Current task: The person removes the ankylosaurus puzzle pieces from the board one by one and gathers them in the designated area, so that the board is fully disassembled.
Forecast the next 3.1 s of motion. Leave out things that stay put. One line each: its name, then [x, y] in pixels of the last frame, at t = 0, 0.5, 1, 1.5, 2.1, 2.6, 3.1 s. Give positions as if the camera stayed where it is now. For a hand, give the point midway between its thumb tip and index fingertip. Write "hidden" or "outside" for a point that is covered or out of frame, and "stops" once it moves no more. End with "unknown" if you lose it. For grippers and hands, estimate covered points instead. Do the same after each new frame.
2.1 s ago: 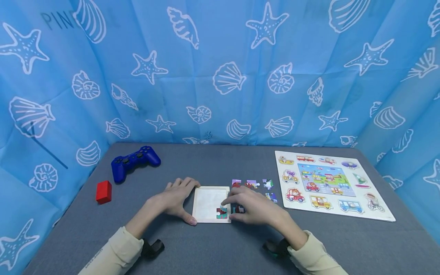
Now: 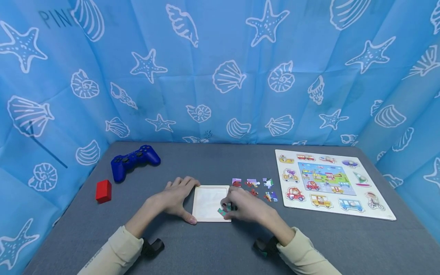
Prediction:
red and teal jigsaw corner piece: [224, 211] [225, 209] [224, 214] [225, 214] [233, 209] [254, 209] hidden
right hand: [228, 216] [230, 211] [227, 215] [226, 219] [235, 211] [254, 209] unknown

